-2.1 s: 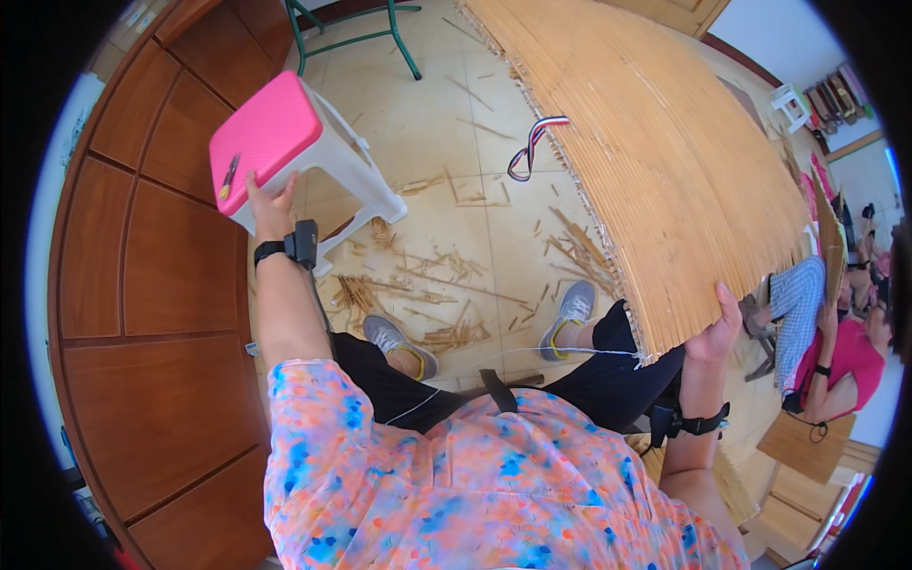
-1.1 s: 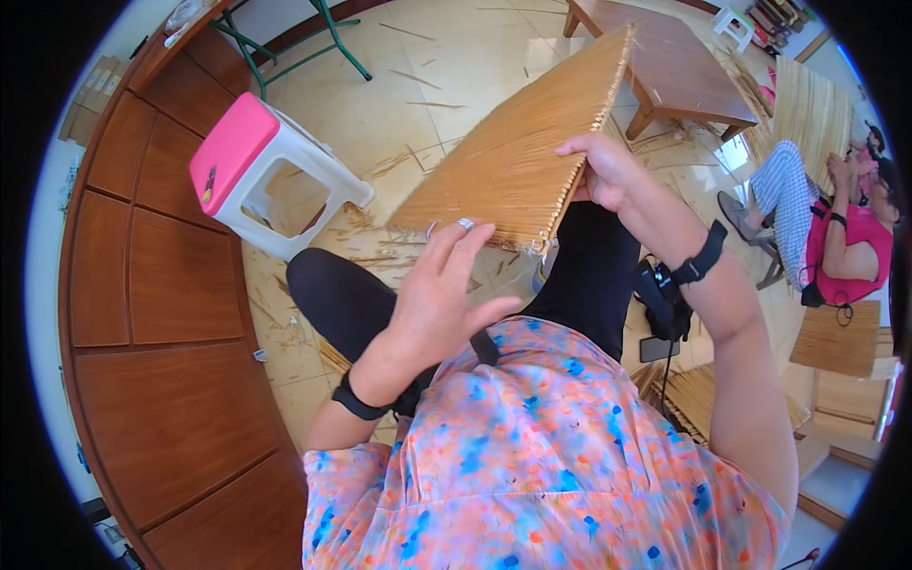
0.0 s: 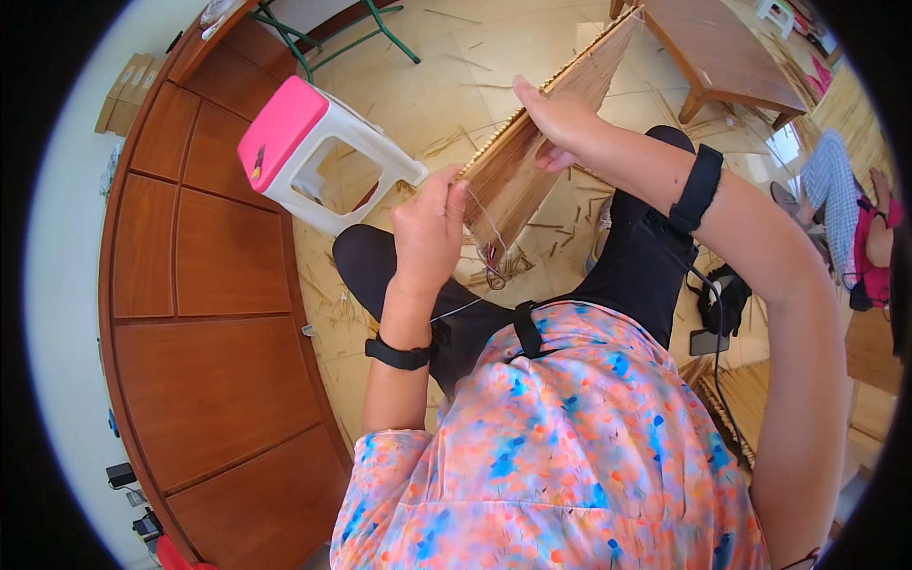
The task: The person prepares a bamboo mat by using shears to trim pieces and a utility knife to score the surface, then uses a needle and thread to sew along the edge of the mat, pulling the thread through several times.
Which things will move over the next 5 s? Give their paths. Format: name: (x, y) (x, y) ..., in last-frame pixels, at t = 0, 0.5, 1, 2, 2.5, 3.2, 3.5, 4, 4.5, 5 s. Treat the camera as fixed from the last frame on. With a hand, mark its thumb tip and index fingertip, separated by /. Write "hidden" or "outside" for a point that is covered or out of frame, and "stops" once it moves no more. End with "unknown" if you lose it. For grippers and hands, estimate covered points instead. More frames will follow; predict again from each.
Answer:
bamboo mat: (534, 157) (521, 148) (489, 151) (416, 109) (383, 94) (378, 73) (382, 67) (365, 53) (458, 75) (524, 141)
left hand: (463, 180)/(458, 165) (408, 176)/(409, 168) (369, 159)/(375, 150) (222, 217)/(239, 204) (192, 293)/(208, 270) (216, 297)/(224, 280) (217, 295)/(226, 276) (187, 302)/(198, 272) (283, 130)/(292, 121) (458, 157)/(453, 147)
right hand: (520, 89)/(534, 125) (468, 135)/(469, 107) (449, 100)/(436, 72) (592, 138)/(602, 126) (564, 138)/(557, 135) (565, 125)/(561, 111) (567, 123)/(563, 106) (557, 120)/(556, 104) (572, 116)/(587, 81) (519, 156)/(515, 103)

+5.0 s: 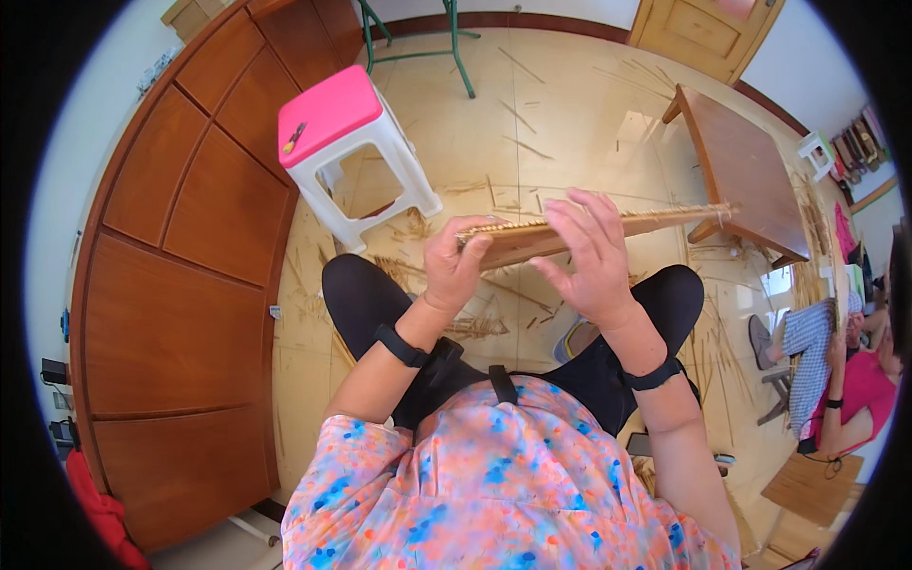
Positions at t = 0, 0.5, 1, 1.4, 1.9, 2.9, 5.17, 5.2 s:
bamboo mat: (549, 239) (566, 249) (538, 243) (527, 217) (535, 212) (518, 210) (529, 206) (529, 206)
needle with white thread: hidden hidden hidden (448, 230) (449, 210) (229, 413) (271, 426) (280, 422)
left hand: (484, 230)/(483, 217) (482, 291)/(468, 278) (469, 258)/(455, 250) (426, 244)/(416, 241) (447, 216)/(440, 220) (210, 415)/(217, 422) (241, 416)/(184, 359) (253, 412)/(196, 353)
right hand: (539, 252)/(557, 207) (492, 291)/(485, 268) (475, 259)/(460, 237) (464, 202)/(461, 189) (462, 195)/(459, 184) (454, 163)/(455, 153) (444, 167)/(443, 160) (444, 167)/(443, 160)

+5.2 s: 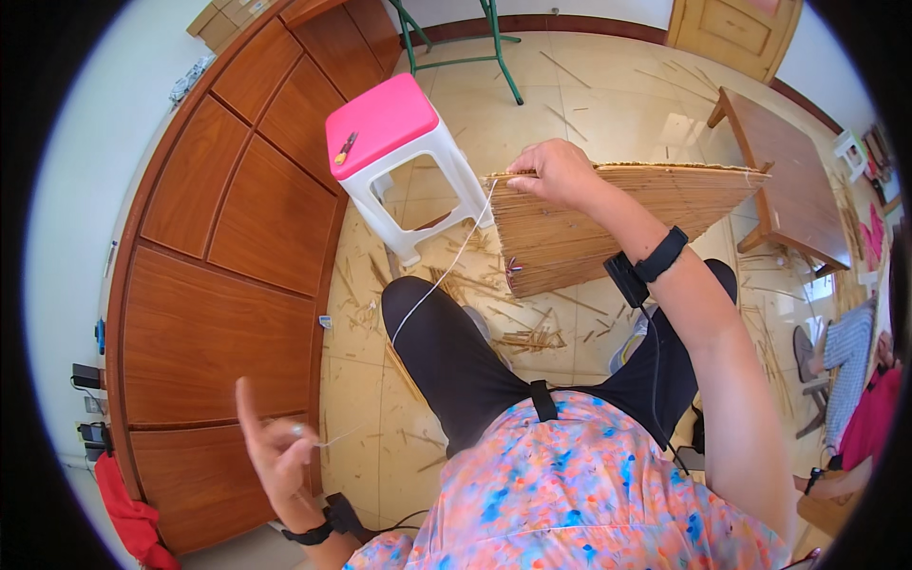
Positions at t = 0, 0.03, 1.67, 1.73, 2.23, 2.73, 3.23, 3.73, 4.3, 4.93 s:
bamboo mat: (598, 225) (598, 225) (586, 269) (583, 268) (590, 225) (595, 218) stops
needle with white thread: (328, 442) (337, 438) (515, 344) (514, 342) (511, 243) (512, 230) (512, 229) (512, 228) (512, 232) (513, 240)
left hand: (303, 438)/(239, 380) (315, 434)/(253, 374) (493, 367)/(496, 346) (501, 364)/(505, 340) (509, 274)/(507, 243) (511, 255)/(506, 227) (512, 252)/(507, 229) (512, 251)/(506, 228) (511, 253)/(506, 231) (513, 261)/(508, 235)
right hand: (513, 184)/(510, 175) (513, 184)/(510, 176) (562, 332)/(538, 304) (557, 320)/(536, 295) (530, 221)/(525, 205) (526, 213)/(524, 198) (527, 213)/(525, 198) (527, 214)/(523, 198) (526, 216)/(524, 200) (529, 227)/(526, 211)

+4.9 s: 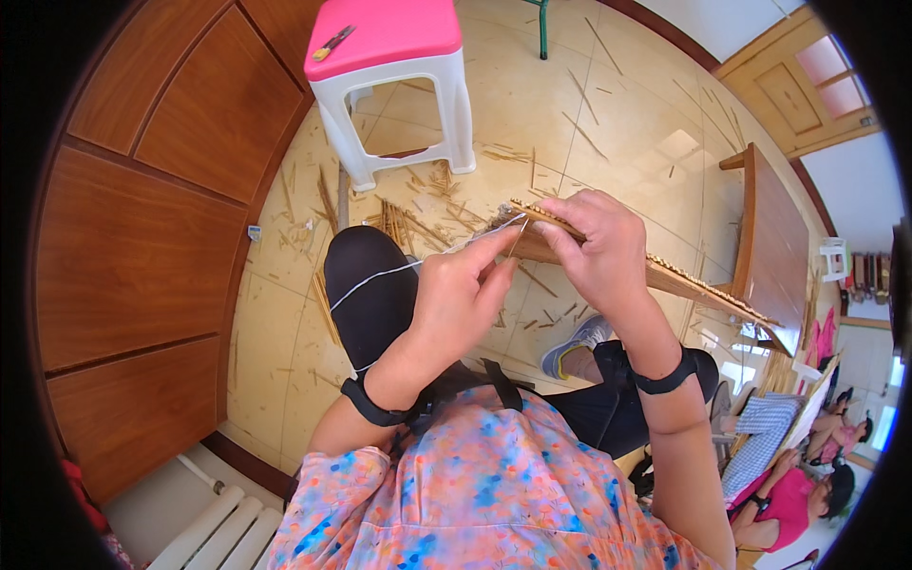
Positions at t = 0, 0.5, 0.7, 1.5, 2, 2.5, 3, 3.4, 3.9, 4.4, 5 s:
bamboo mat: (627, 264) (595, 290) (585, 293) (581, 289) (579, 290) (581, 289) stops
needle with white thread: (517, 239) (491, 326) (486, 347) stops
left hand: (507, 264)/(513, 231) (484, 344)/(497, 315) (480, 360)/(489, 337) (476, 363)/(484, 348) (471, 361)/(485, 345) (463, 367)/(481, 346) (454, 373)/(480, 344) (460, 363)/(478, 342) (463, 357)/(477, 341) (474, 354)/(481, 341) (472, 362)/(479, 346)
right hand: (541, 230)/(545, 210) (530, 320)/(528, 296) (526, 340)/(522, 310) (521, 351)/(516, 320) stops

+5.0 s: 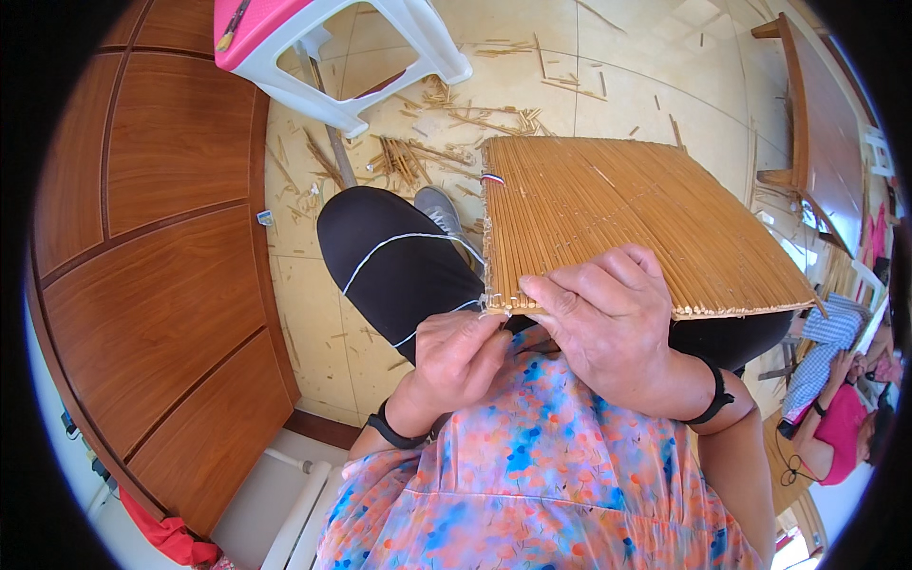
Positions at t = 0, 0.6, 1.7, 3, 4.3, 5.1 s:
bamboo mat: (623, 221) (624, 220) (620, 217) (616, 213) (622, 212) (654, 246)
needle with white thread: (506, 319) (507, 320) (511, 317) (514, 310) (510, 306) (501, 287)
left hand: (499, 331)/(502, 315) (500, 338)/(506, 306) (509, 329)/(508, 298) (511, 319)/(507, 300) (510, 320)/(502, 307) (452, 315)/(425, 293)
right hand: (551, 314)/(536, 281) (553, 314)/(536, 278) (555, 308)/(538, 275) (553, 308)/(534, 268) (550, 304)/(533, 270) (565, 292)/(552, 271)

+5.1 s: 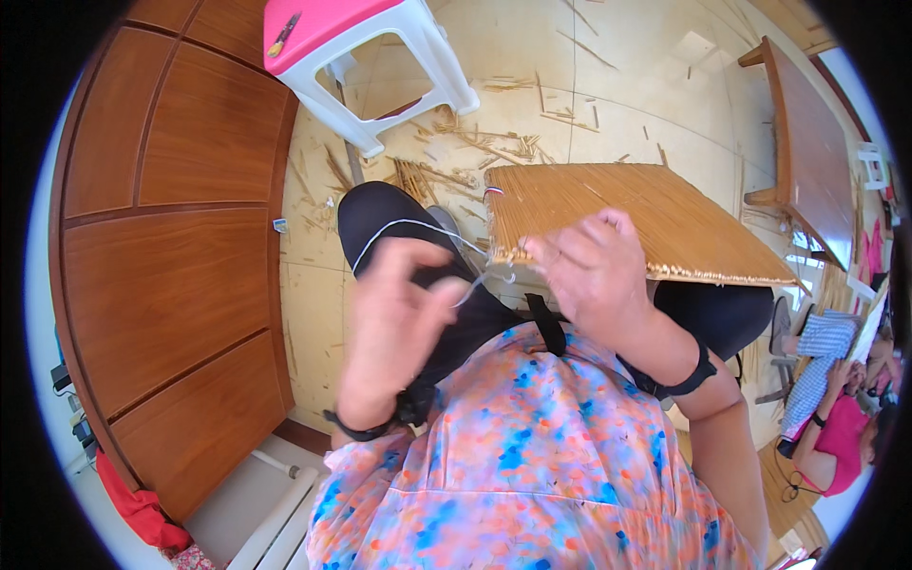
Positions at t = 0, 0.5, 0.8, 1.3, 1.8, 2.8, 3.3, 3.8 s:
bamboo mat: (620, 221) (670, 209) (689, 218) (695, 243) (694, 248) (670, 236) stops
needle with white thread: (492, 271) (532, 212) (554, 197) (560, 217) (176, 70) (564, 272) (565, 257) (514, 154)
left hand: (447, 279)/(425, 258) (489, 148)/(493, 152) (558, 183)/(550, 191) (550, 176)/(544, 189) (111, 99)/(116, 81) (542, 250)/(544, 240) (545, 281)/(565, 265) (485, 126)/(485, 116)
right hand: (546, 265)/(533, 244) (568, 195)/(558, 174) (574, 219)/(570, 201) (576, 266)/(568, 249) (587, 289)/(579, 269) (597, 307)/(583, 290) stops

